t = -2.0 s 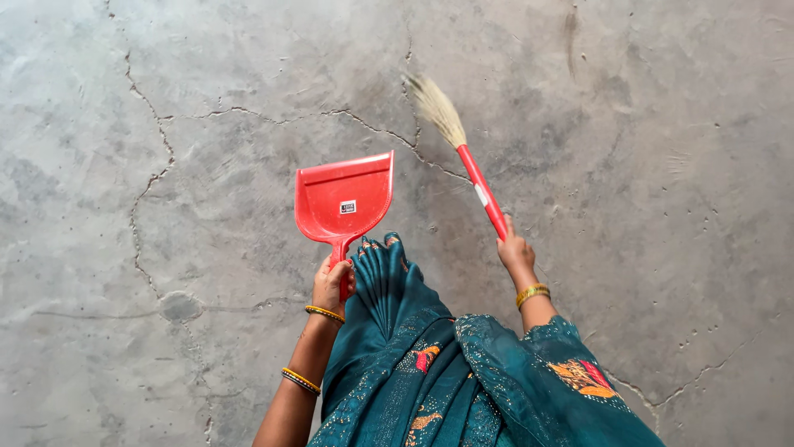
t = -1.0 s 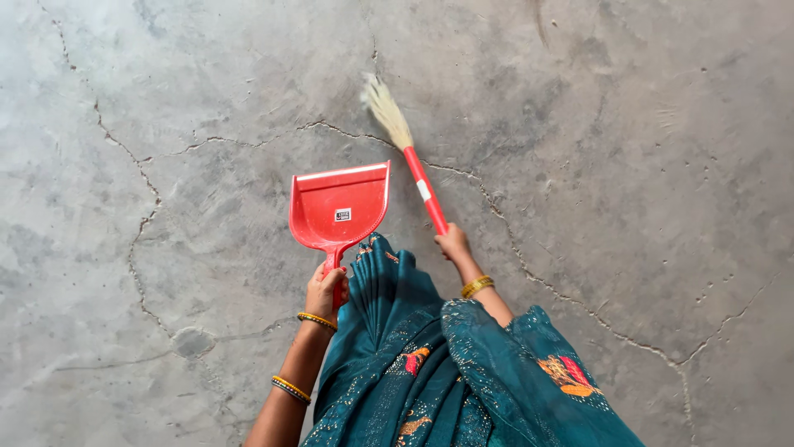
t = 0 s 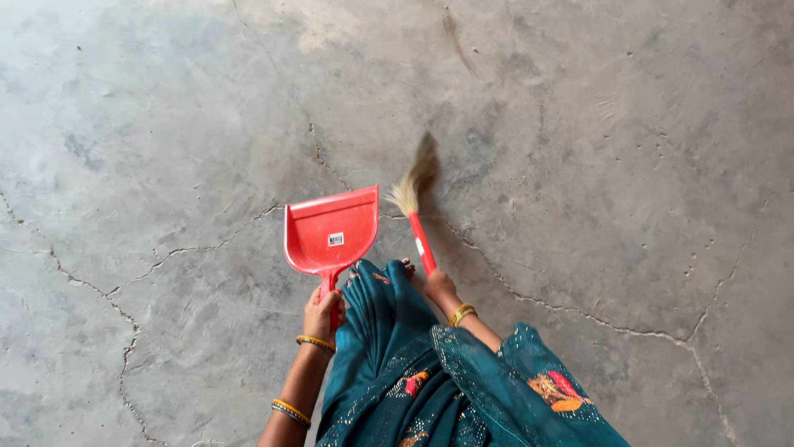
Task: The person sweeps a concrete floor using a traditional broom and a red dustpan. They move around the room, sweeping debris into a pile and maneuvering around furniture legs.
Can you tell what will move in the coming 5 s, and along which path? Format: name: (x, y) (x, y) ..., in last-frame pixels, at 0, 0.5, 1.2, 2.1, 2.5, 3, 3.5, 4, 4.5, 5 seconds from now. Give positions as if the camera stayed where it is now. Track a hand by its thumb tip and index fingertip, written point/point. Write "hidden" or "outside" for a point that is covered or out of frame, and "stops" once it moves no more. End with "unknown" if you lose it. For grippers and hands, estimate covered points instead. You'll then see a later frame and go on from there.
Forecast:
red dustpan: (331, 236) (367, 195) (394, 172) (439, 77) (431, 53) (452, 35) (466, 6) outside outside outside
grass broom with red handle: (414, 219) (534, 213) (435, 173) (552, 133) (452, 99) (582, 65) (531, 48) outside (610, 1) (471, 18)
left hand: (337, 292)/(338, 291) (367, 251)/(366, 248) (391, 225)/(390, 224) (427, 124)/(426, 125) (425, 102)/(424, 104) (443, 82)/(442, 84) (473, 53)/(470, 54) (490, 31)/(487, 34) (489, 37)/(485, 39) (482, 33)/(479, 36)
right hand: (433, 278)/(435, 276) (512, 290)/(522, 291) (474, 232)/(474, 230) (540, 178)/(541, 183) (487, 141)/(488, 141) (570, 136)/(579, 138) (556, 93)/(557, 99) (582, 71)/(588, 62) (616, 43)/(615, 50) (517, 39)/(516, 35)

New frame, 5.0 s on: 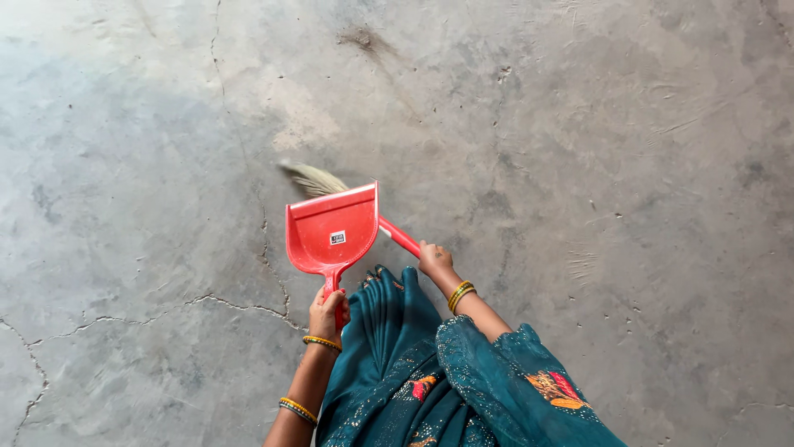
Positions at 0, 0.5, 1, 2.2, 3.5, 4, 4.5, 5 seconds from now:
red dustpan: (333, 233) (351, 185) (349, 136) (345, 86) (343, 52) (330, 43) (310, 16) outside
grass broom with red handle: (381, 223) (487, 178) (462, 147) (439, 68) (377, 14) outside outside outside
left hand: (341, 291)/(341, 289) (352, 240)/(352, 238) (352, 187)/(352, 187) (365, 129)/(364, 129) (381, 84)/(379, 87) (366, 74)/(365, 78) (344, 45)/(344, 49) (338, 4)/(338, 7)
right hand: (424, 256)/(426, 250) (483, 262)/(497, 258) (481, 200)/(479, 209) (467, 108)/(470, 117) (435, 43)/(436, 42) (481, 27)/(488, 26) (419, 9)/(422, 13) outside

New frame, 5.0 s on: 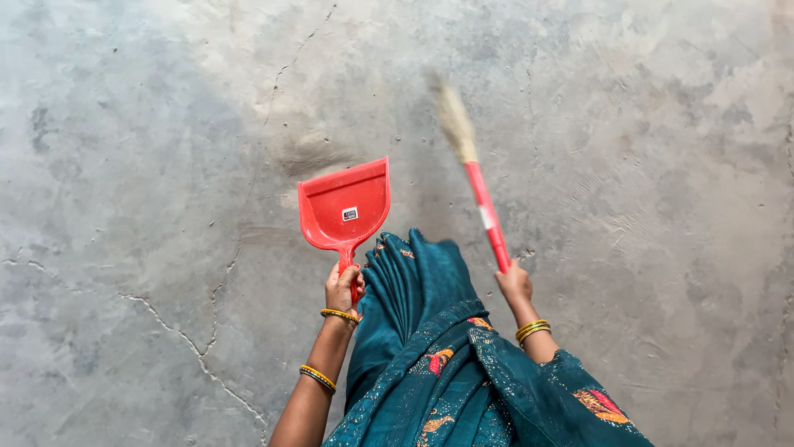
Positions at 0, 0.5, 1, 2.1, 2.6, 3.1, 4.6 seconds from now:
red dustpan: (345, 211) (396, 161) (450, 116) (466, 90) (467, 47) outside outside
grass broom with red handle: (476, 178) (511, 159) (519, 112) (516, 64) (598, 57) (489, 20) outside
left hand: (355, 265)/(355, 262) (406, 215)/(404, 213) (452, 169)/(451, 169) (473, 143)/(470, 145) (473, 96)/(470, 97) (472, 47)/(470, 49) outside
right hand: (496, 269)/(508, 260) (522, 215)/(525, 216) (563, 209)/(572, 199) (559, 146)/(568, 136) (594, 106)/(596, 111) (539, 69)/(542, 62) outside

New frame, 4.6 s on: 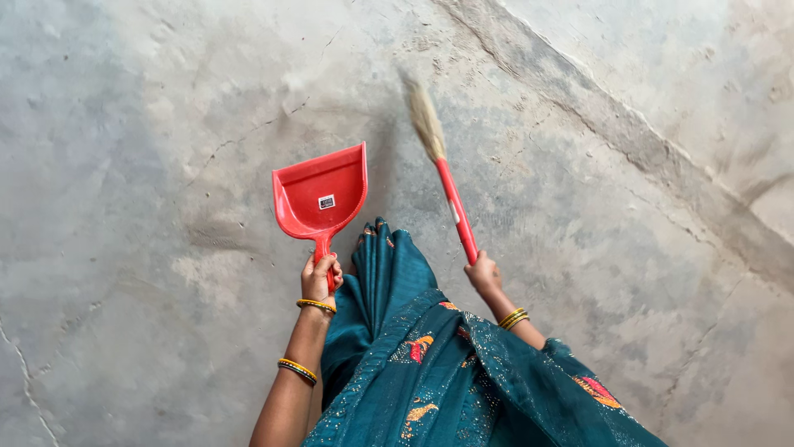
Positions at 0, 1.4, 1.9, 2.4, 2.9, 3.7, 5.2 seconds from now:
red dustpan: (321, 199) (224, 224) (183, 211) (176, 215) (181, 210) (187, 157) (275, 284)
grass broom with red handle: (445, 171) (306, 164) (316, 159) (217, 131) (348, 93) (290, 1) (205, 130)
left hand: (332, 255)/(331, 254) (257, 266)/(257, 261) (220, 250)/(223, 245) (216, 255)/(217, 249) (224, 243)/(224, 238) (244, 168)/(241, 169) (329, 265)/(321, 265)
right hand: (466, 263)/(476, 255) (352, 220)/(361, 211) (361, 222)/(371, 216) (300, 181)/(306, 172) (365, 145)/(374, 142) (353, 65)/(358, 55) (288, 142)/(290, 137)

